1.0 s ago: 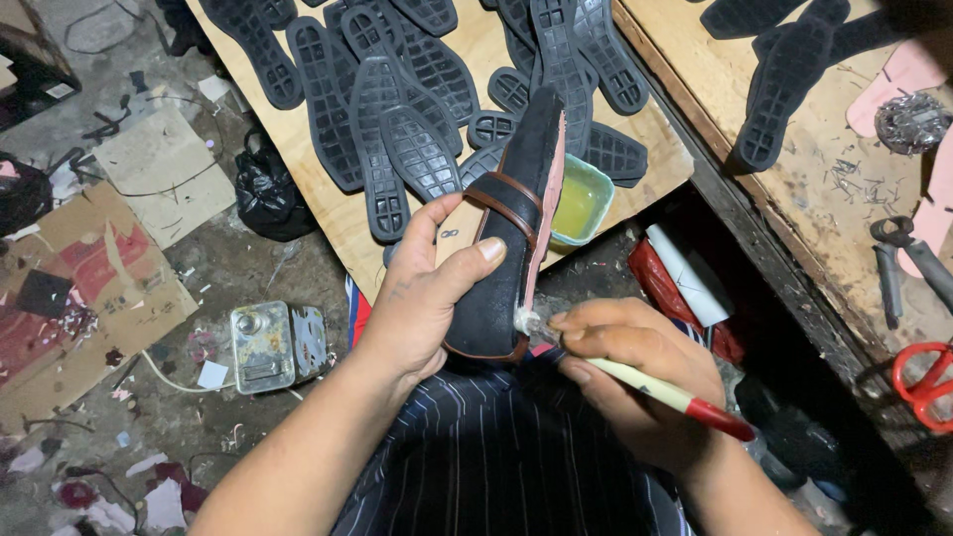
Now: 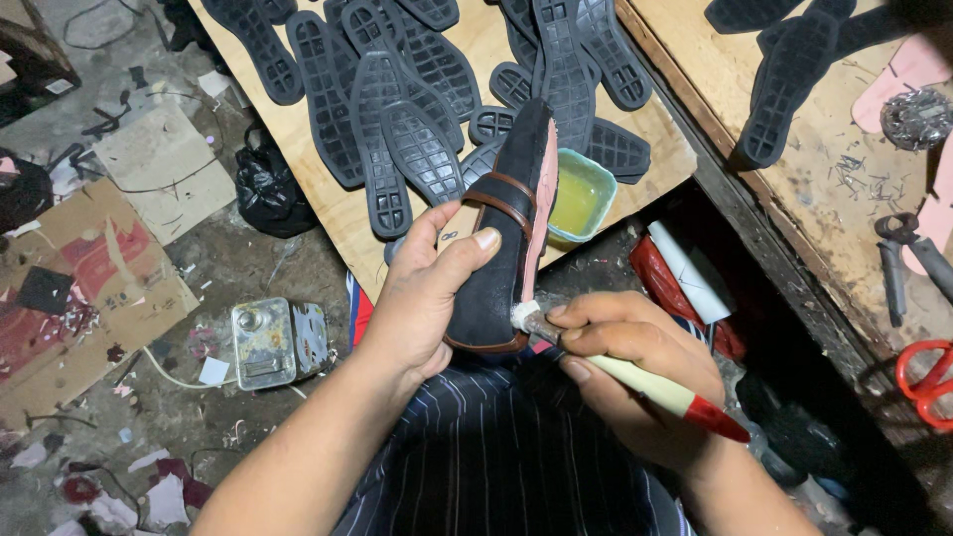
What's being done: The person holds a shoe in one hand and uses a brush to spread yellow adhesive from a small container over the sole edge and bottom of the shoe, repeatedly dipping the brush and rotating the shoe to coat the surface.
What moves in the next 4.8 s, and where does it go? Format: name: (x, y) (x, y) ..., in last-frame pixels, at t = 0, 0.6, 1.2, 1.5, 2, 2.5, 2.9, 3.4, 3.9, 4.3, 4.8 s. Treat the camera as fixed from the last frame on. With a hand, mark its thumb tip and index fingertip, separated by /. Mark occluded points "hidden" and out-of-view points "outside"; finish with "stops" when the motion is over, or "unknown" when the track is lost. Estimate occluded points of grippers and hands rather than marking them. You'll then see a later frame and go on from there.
brush with cream and red handle: (628, 374) (629, 362) (636, 362) (637, 341) (628, 338) (622, 352) (624, 365) stops
left hand: (485, 237)/(473, 204) (486, 236)/(477, 210) (484, 232)/(487, 210) (492, 239)/(485, 209) (492, 246)/(481, 209) (489, 241)/(481, 207) (484, 239)/(477, 213) (489, 239)/(481, 214) (483, 235)/(489, 217) (485, 236)/(489, 217) (484, 234)/(495, 225)
right hand: (571, 360)/(578, 342) (573, 345)/(580, 327) (579, 349)/(586, 331) (583, 325)/(592, 307) (574, 323)/(583, 305) (567, 336)/(577, 319) (568, 353)/(576, 332) (572, 337)/(581, 319) (571, 350)/(581, 333) (569, 341)/(575, 322) (567, 350)/(572, 335)

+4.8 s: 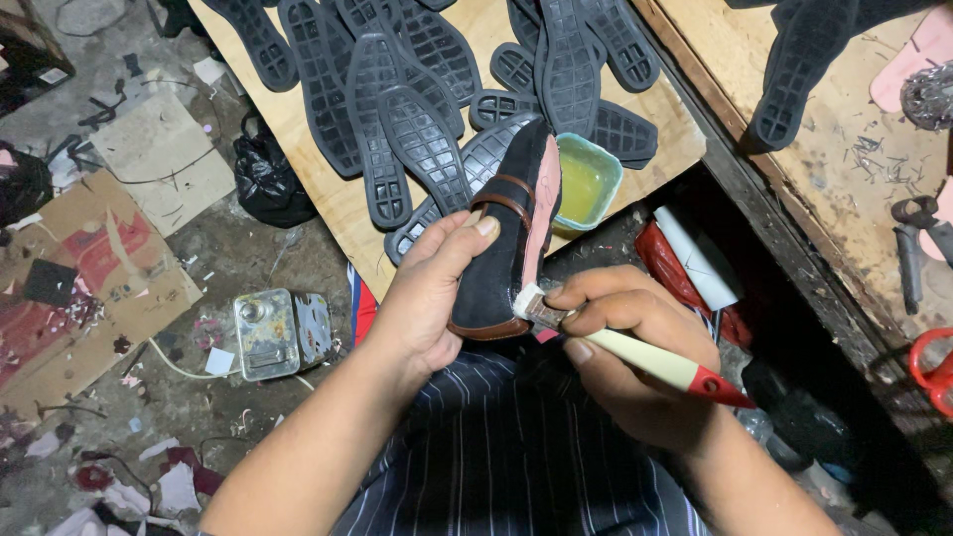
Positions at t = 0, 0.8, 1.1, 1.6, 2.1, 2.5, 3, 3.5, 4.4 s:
black loafer with brown strap and pink underside: (508, 229) (506, 227) (512, 223) (521, 222) (532, 226) (519, 247) (452, 255) (450, 209) (482, 145)
brush with cream and red handle: (631, 353) (638, 354) (653, 361) (651, 300) (664, 294) (732, 249) (661, 172) (648, 179) (646, 179)
left hand: (485, 223)/(497, 213) (472, 220)/(494, 218) (474, 224)/(496, 208) (484, 245)/(490, 196) (479, 258)/(498, 197) (434, 276)/(512, 214) (373, 274)/(440, 263) (381, 227)/(470, 230) (508, 230)/(489, 148)
right hand: (572, 342)/(577, 327) (578, 344)/(584, 335) (587, 347)/(595, 338) (592, 313)/(593, 289) (641, 317)/(632, 303) (708, 254)/(713, 232) (665, 148)/(657, 157) (660, 146)/(626, 172) (545, 314)/(554, 224)

